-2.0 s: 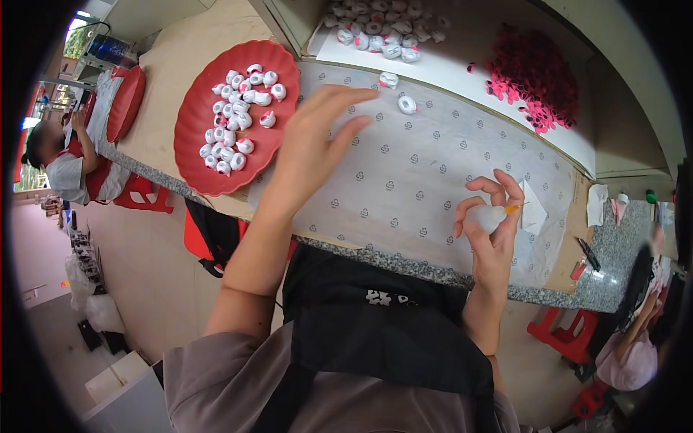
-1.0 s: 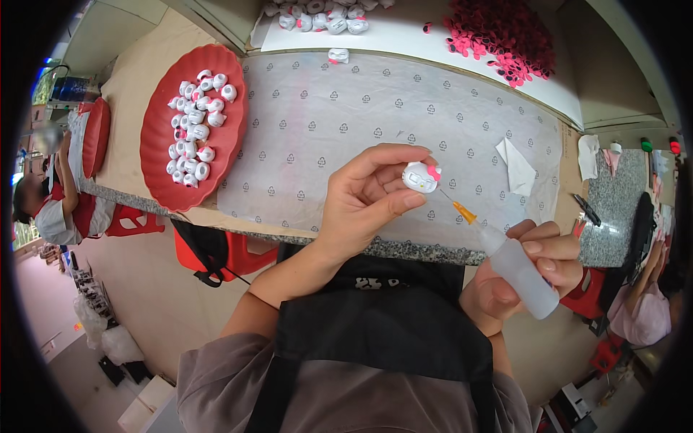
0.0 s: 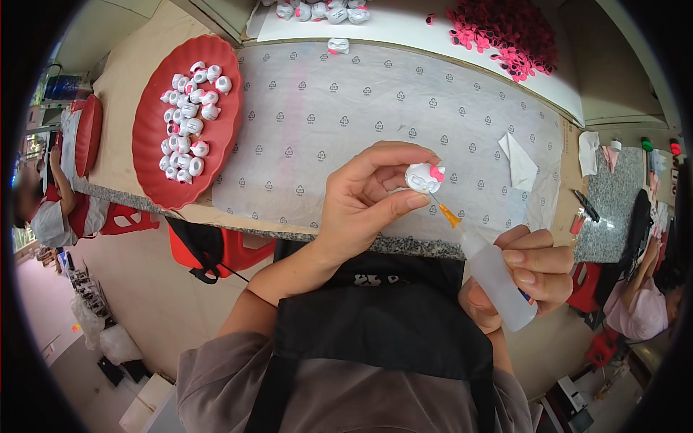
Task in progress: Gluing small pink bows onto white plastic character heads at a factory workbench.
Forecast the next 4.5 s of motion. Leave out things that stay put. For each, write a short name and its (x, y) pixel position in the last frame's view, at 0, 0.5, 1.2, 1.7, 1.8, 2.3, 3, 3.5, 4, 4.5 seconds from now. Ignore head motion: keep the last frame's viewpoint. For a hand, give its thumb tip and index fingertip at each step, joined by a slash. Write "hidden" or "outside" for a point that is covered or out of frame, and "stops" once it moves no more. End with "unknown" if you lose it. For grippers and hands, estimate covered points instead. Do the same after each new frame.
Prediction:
translucent glue bottle with orange needle tip: (497, 281) (503, 284) (501, 286) (498, 273) (512, 255) (457, 13) (526, 190) (510, 207) (491, 214) (490, 223)
white plastic character head: (428, 180) (432, 182) (433, 191) (425, 186) (410, 176) (327, 123) (419, 148) (457, 180) (453, 191) (449, 204)
small pink and black bow piece: hidden hidden hidden hidden hidden hidden (467, 173) (444, 186) (441, 197) (439, 209)
right hand: (464, 298)/(527, 276) (473, 295)/(533, 282) (469, 295)/(528, 287) (451, 287)/(521, 271) (479, 265)/(541, 243) (441, 21)/(461, 19) (476, 177)/(486, 170) (471, 193)/(477, 187) (443, 218)/(463, 163) (442, 218)/(454, 181)

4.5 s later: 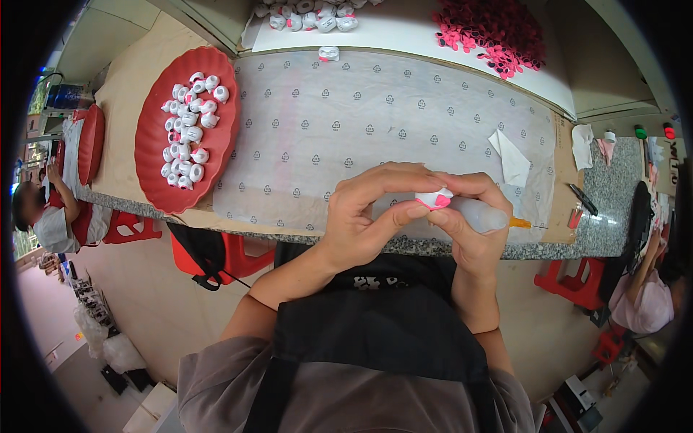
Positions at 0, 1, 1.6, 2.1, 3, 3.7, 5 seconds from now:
translucent glue bottle with orange needle tip: (480, 216) (467, 199) (474, 202) (471, 211) (493, 201) (529, 227) (488, 259)
white plastic character head: (434, 198) (413, 188) (420, 183) (426, 199) (213, 134) stops
white plastic character head: (328, 53) (328, 53) (328, 53) (328, 53) (329, 65) (408, 159) (405, 167)
small pink and black bow piece: (431, 207) (408, 197) (417, 191) (431, 209) (219, 137) hidden hidden
left hand: (425, 209)/(432, 183) (412, 201)/(420, 171) (411, 196)/(427, 167) (414, 218)/(419, 190) (326, 72)/(321, 61) (404, 175)/(403, 131) (401, 186)/(402, 140)
right hand: (431, 214)/(441, 177) (427, 199)/(428, 174) (429, 197)/(433, 169) (425, 216)/(435, 184) (486, 211)/(502, 166) (515, 244)/(556, 214) (459, 271)/(515, 253)

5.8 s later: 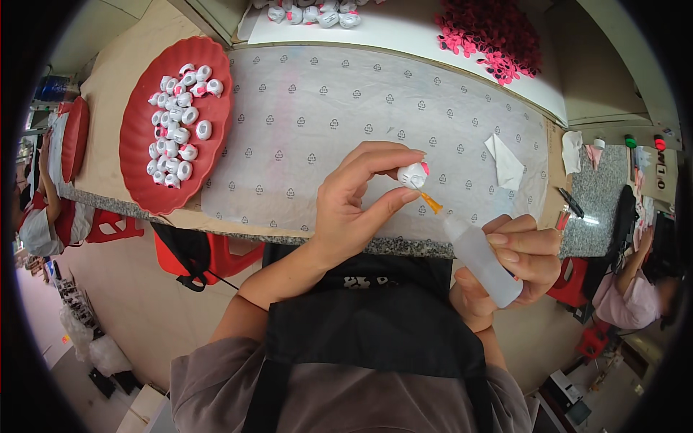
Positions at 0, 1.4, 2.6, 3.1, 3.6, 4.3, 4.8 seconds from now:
translucent glue bottle with orange needle tip: (482, 261) (490, 54) (496, 199) (475, 210) (476, 213) stops
white plastic character head: (413, 174) (353, 134) (441, 180) (434, 185) (437, 193) stops
small pink and black bow piece: hidden hidden (442, 189) (431, 196) (433, 201) stops
left hand: (413, 194)/(415, 157) (349, 157)/(336, 117) (429, 194)/(440, 168) (419, 198)/(428, 164) (422, 205)/(435, 178) (421, 208)/(432, 179) (420, 209)/(430, 182)
right hand: (458, 272)/(511, 257) (466, 55)/(478, 44) (452, 191)/(460, 186) (424, 209)/(443, 163) (428, 209)/(443, 175) stops

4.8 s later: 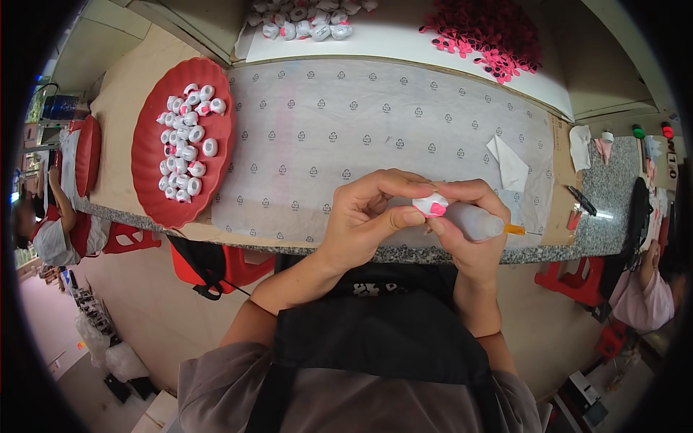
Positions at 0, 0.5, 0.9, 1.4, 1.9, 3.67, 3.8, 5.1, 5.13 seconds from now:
translucent glue bottle with orange needle tip: (475, 222) (483, 220) (484, 218) (516, 181) (481, 221) (530, 209) (506, 225) (570, 188) (569, 190)
white plastic character head: (430, 205) (435, 215) (430, 206) (414, 179) (420, 179) (430, 184) (442, 197) (214, 108) (214, 108)
small pink and black bow piece: (430, 214) (434, 225) (431, 216) (419, 190) (421, 191) (432, 193) (440, 207) hidden hidden
folded white tissue: (509, 165) (509, 165) (509, 165) (501, 153) (438, 189) (497, 170) stops
left hand: (417, 218)/(425, 191) (422, 227)/(432, 201) (418, 216)/(427, 189) (407, 192)/(409, 161) (414, 192)/(412, 163) (431, 203)/(430, 169) (438, 220)/(441, 187) (499, 100)/(521, 64) (508, 97)/(528, 62)
right hand: (429, 218)/(439, 186) (440, 227)/(444, 191) (436, 218)/(437, 187) (509, 175)/(514, 158) (440, 205)/(450, 193) (496, 195)/(507, 173) (463, 221)/(473, 185) (543, 176)/(543, 156) (544, 177)/(544, 157)

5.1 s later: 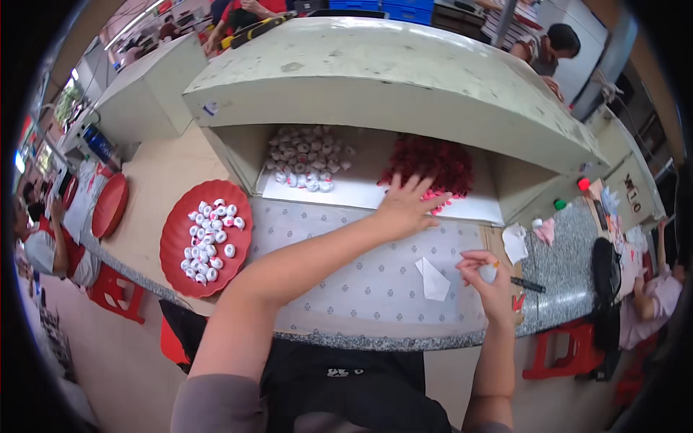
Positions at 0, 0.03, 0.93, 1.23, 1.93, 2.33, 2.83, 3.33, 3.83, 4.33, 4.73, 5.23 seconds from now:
translucent glue bottle with orange needle tip: (488, 273) (488, 274) (481, 278) (484, 276) (472, 284) (414, 301) (444, 292) (402, 327) (402, 332) stops
white plastic character head: hidden hidden hidden hidden hidden (327, 189) (355, 281) (357, 289) (359, 292) (362, 292) stops
left hand: (431, 225)/(444, 193) (439, 220)/(451, 190) (320, 204)/(341, 190) (318, 208)/(339, 188) (324, 184)/(332, 174) (327, 192)/(333, 182) (355, 292)/(353, 266) (354, 304)/(355, 273) (358, 306)/(359, 276) unknown
right hand: (463, 270)/(463, 256) (464, 271)/(464, 257) (459, 276)/(460, 262) (461, 273)/(461, 262) (448, 282)/(456, 257) (407, 310)/(407, 287) (440, 298)/(462, 280) (379, 348)/(420, 322) (373, 351)/(414, 329) (386, 343)/(423, 331) stops

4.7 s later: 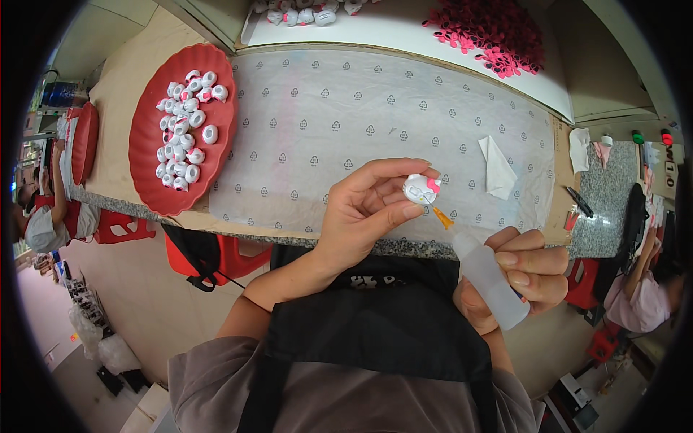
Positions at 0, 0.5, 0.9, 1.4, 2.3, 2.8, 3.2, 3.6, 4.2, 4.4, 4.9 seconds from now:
translucent glue bottle with orange needle tip: (491, 281) (492, 280) (487, 276) (485, 64) (518, 168) (510, 187) (513, 201) (482, 185) (468, 180) (455, 194) (468, 186)
white plastic character head: (421, 188) (421, 194) (421, 191) (340, 142) (368, 141) (398, 147) (419, 160) (402, 156) (399, 163) (407, 174) (426, 178)
small pink and black bow piece: hidden hidden hidden hidden (470, 155) (460, 176) (465, 186) (415, 181) (407, 170) (412, 188) hidden
left hand: (416, 210)/(423, 165) (418, 215)/(428, 173) (418, 210)/(430, 176) (347, 165)/(333, 118) (372, 163)/(369, 116) (401, 170)/(399, 121) (420, 185)/(425, 142) (397, 176)/(400, 139) (397, 185)/(395, 146) (399, 191)/(405, 161) (412, 188)/(424, 168)
right hand: (467, 292)/(522, 281) (465, 287)/(522, 279) (454, 284)/(514, 274) (469, 68)/(472, 51) (479, 158)/(483, 154) (465, 180)/(481, 174) (474, 186)/(484, 185) (427, 183)/(441, 173) (414, 175)/(437, 166) (408, 204)/(422, 149) (425, 187)/(430, 162)

